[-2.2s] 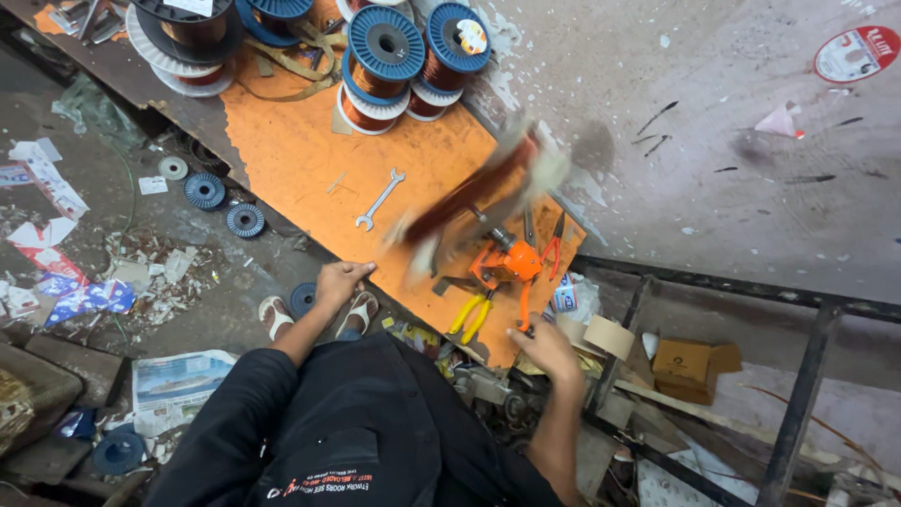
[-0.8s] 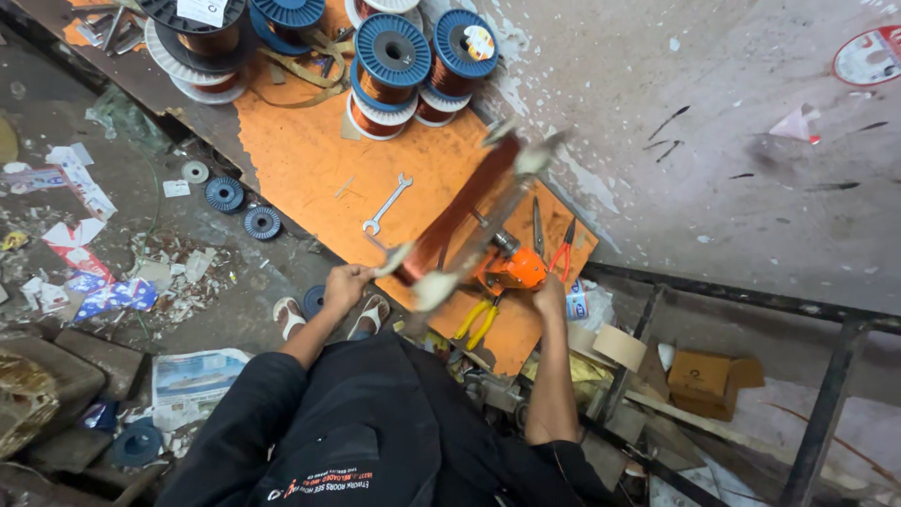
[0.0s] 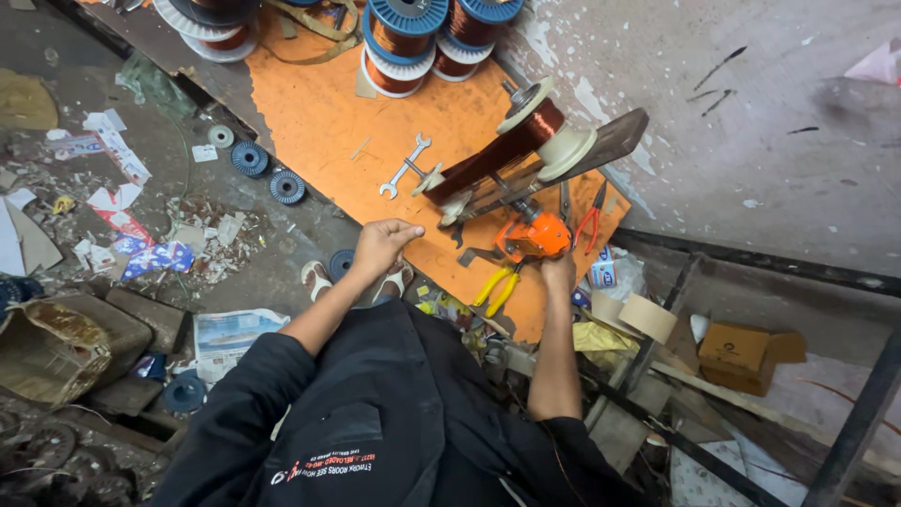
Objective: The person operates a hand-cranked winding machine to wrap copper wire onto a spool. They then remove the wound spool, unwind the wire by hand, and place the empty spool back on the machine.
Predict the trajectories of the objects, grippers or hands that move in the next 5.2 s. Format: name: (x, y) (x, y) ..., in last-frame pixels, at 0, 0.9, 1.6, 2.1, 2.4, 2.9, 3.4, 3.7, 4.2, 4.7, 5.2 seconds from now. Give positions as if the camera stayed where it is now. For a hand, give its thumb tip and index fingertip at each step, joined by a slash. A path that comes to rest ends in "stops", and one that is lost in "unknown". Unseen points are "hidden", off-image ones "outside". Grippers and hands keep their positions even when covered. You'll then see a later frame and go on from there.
winding arm with two cream spools and copper coil: (518, 159) (534, 178) (535, 159) (519, 173) (517, 176) (499, 179) (477, 197) (485, 192) (501, 201) (497, 196) (512, 190)
left hand: (418, 229)/(418, 238) (457, 97)/(455, 117) (486, 221)/(483, 182) (474, 218)/(483, 177) (468, 219)/(473, 190) (466, 219)/(469, 201) (472, 218)/(471, 203) (470, 215)/(473, 199) (496, 204)/(486, 192) (470, 222)/(483, 211) (484, 201)/(504, 191)
right hand: (546, 245)/(553, 245) (696, 437)/(699, 423) (684, 323)/(672, 313) (634, 279)/(629, 271) (592, 232)/(594, 224) (508, 193)/(491, 180) (496, 189)/(487, 182) (506, 196)/(490, 186) (498, 213)/(502, 209) (506, 203)/(510, 184) (534, 184)/(535, 170)

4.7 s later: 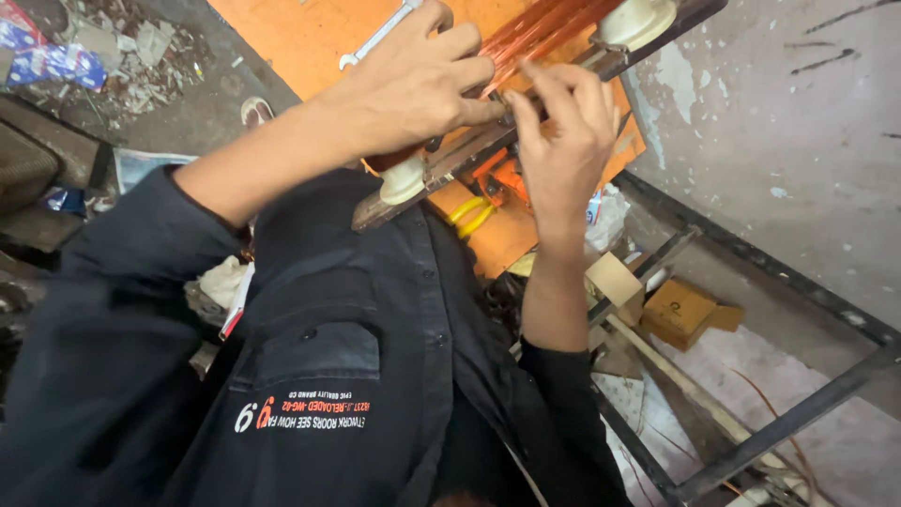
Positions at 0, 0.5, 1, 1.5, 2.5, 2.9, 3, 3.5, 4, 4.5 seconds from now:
winding arm with two cream spools and copper coil: (514, 87) (529, 88) (543, 76) (545, 78) (509, 106) (526, 87) (530, 83) (553, 57) stops
steel scissors: (590, 133) (590, 133) (590, 133) (590, 133) (591, 155) (602, 161) (585, 154) (633, 155) (574, 124) (590, 112)
left hand: (460, 115)/(482, 104) (489, 90)/(520, 83) (521, 67)/(551, 57) (541, 80)/(565, 59) (523, 94)/(517, 88) unknown
right hand: (518, 102)/(532, 75) (565, 85)/(575, 63) (565, 90)/(571, 79) (548, 109)/(554, 103) (577, 181)/(605, 165) (559, 209)/(627, 152) (550, 204)/(604, 141) (591, 191)/(635, 167) (557, 180)/(579, 155) (631, 168)/(638, 155)

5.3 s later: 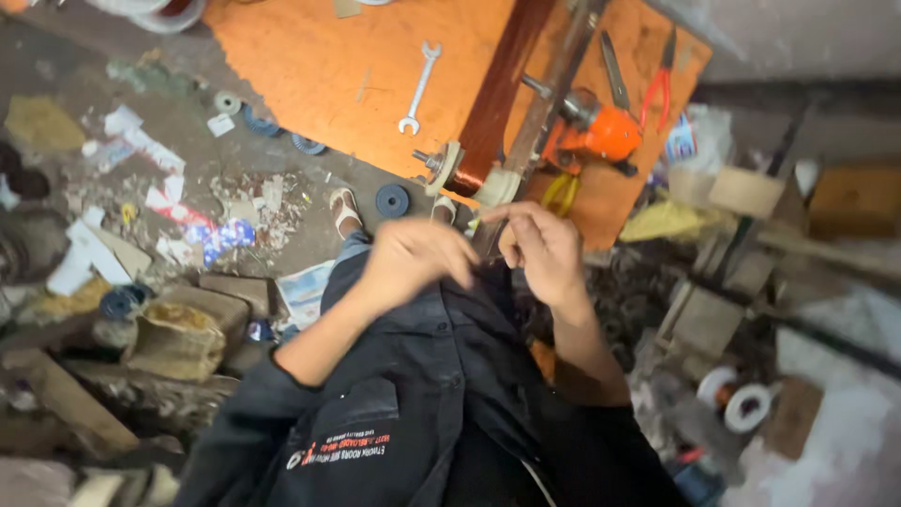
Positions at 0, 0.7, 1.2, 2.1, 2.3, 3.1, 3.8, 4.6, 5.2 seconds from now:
left hand: (466, 259)/(472, 253) (428, 217)/(441, 237) (425, 239)/(417, 216) (431, 249)/(434, 237) (433, 246)/(422, 209) (416, 256)/(429, 238) (403, 216)/(416, 216) (407, 211)/(421, 205) (420, 204)/(431, 209)
right hand: (521, 209)/(497, 213) (476, 265)/(456, 273) (456, 218)/(443, 218) (452, 214)/(440, 209) (469, 224)/(458, 227) (452, 247)/(444, 242) (445, 208)/(448, 196) (456, 174)/(458, 169) (444, 154)/(442, 149)

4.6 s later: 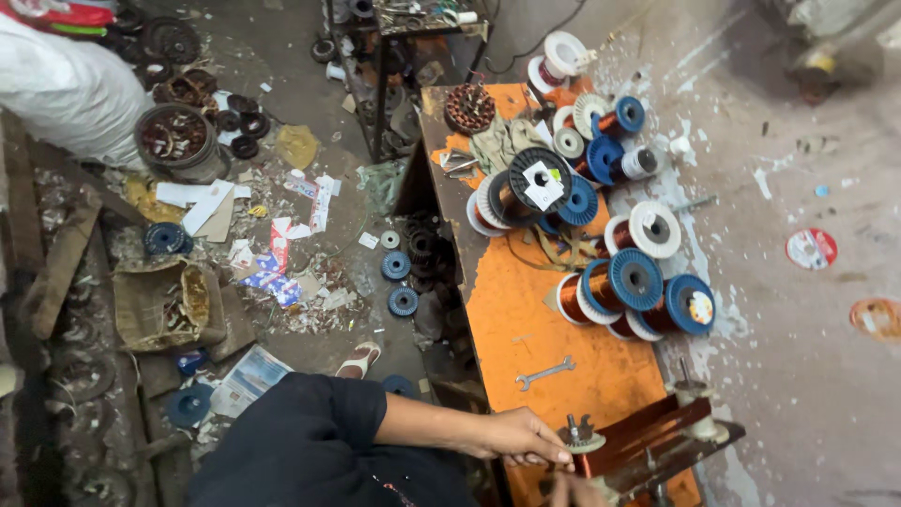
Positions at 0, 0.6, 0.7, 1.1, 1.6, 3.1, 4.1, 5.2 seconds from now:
winding arm with two cream spools and copper coil: (650, 444) (650, 444) (650, 444) (650, 444) (650, 444) (650, 444) (650, 444) (683, 470)
left hand: (562, 462)/(563, 467) (566, 466)/(565, 475) (568, 468)/(565, 477) (560, 447)/(562, 459) (562, 465)/(577, 460) (595, 502)/(588, 500) outside (555, 380)/(563, 388)
right hand: (567, 466)/(570, 465) (578, 449)/(578, 444) (574, 451)/(574, 446) (565, 473)/(568, 462) (573, 461)/(586, 461) outside outside (589, 480)/(578, 470)

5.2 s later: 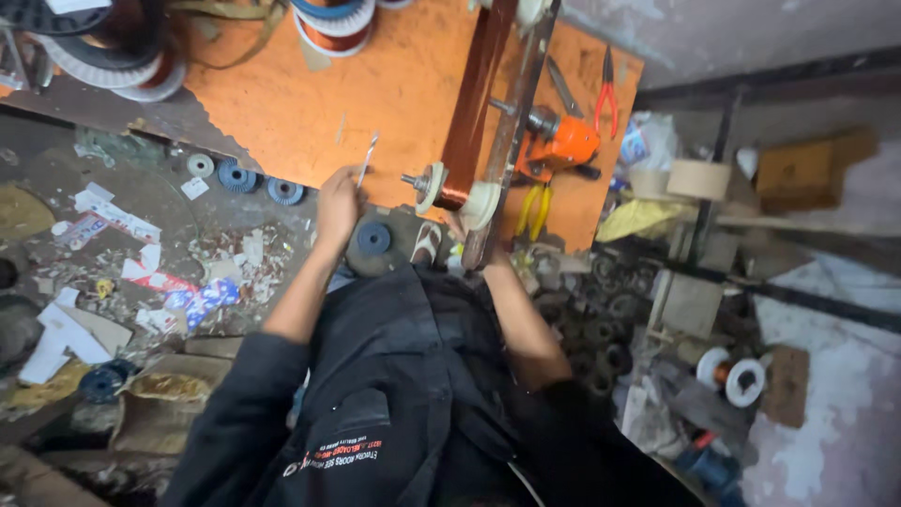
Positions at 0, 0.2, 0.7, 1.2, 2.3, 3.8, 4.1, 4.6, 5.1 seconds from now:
winding arm with two cream spools and copper coil: (496, 110) (496, 117) (491, 126) (484, 127) stops
silver open-ended wrench: (366, 165) (357, 209) (389, 225) (404, 234) (410, 211) (350, 161) (347, 175) (408, 228) (404, 213)
left hand: (355, 179)/(372, 172) (354, 218)/(372, 216) (384, 233)/(391, 225) (395, 236)/(398, 224) (408, 206)/(417, 197) (342, 186)/(353, 170) (348, 204)/(337, 172) (395, 235)/(403, 215) (407, 212)/(416, 202)
right hand: (474, 193)/(463, 196) (505, 244)/(487, 249) (503, 246)/(480, 251) (500, 241)/(479, 246) (495, 241)/(479, 240) (503, 246)/(481, 251) (500, 249)/(481, 244) stops

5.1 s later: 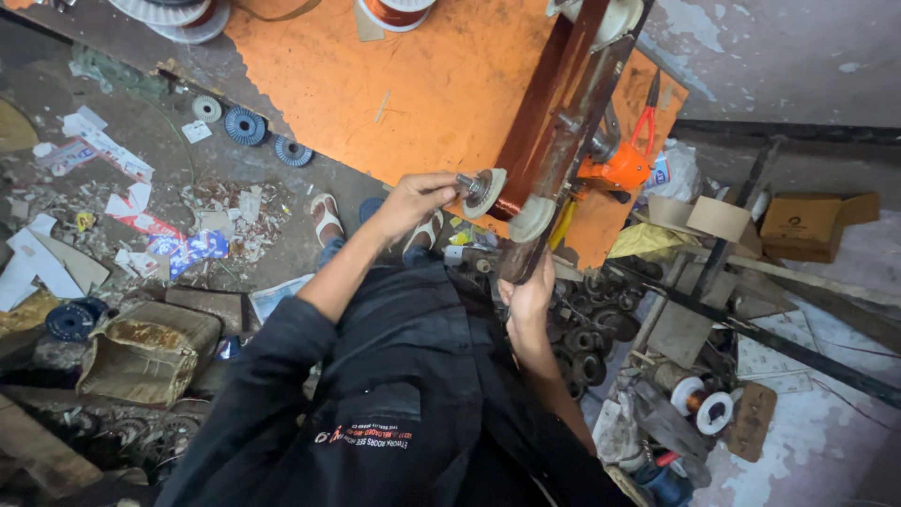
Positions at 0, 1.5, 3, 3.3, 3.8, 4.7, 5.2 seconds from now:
winding arm with two cream spools and copper coil: (563, 120) (543, 120) (590, 150) (579, 136) (575, 118) (572, 136) (565, 138)
silver open-ended wrench: (443, 190) (477, 161) stops
left hand: (453, 193)/(463, 183) (552, 16)/(546, 33) (556, 77)/(525, 101) (545, 55)/(514, 89) (517, 64)/(518, 53) (500, 130)/(519, 85) (529, 162)/(524, 143)
right hand: (543, 245)/(521, 241) (512, 254)/(534, 229) (636, 165)/(656, 125) (622, 151)/(643, 115) (638, 131)/(626, 117) (616, 185)/(663, 117) (567, 174)/(643, 109)

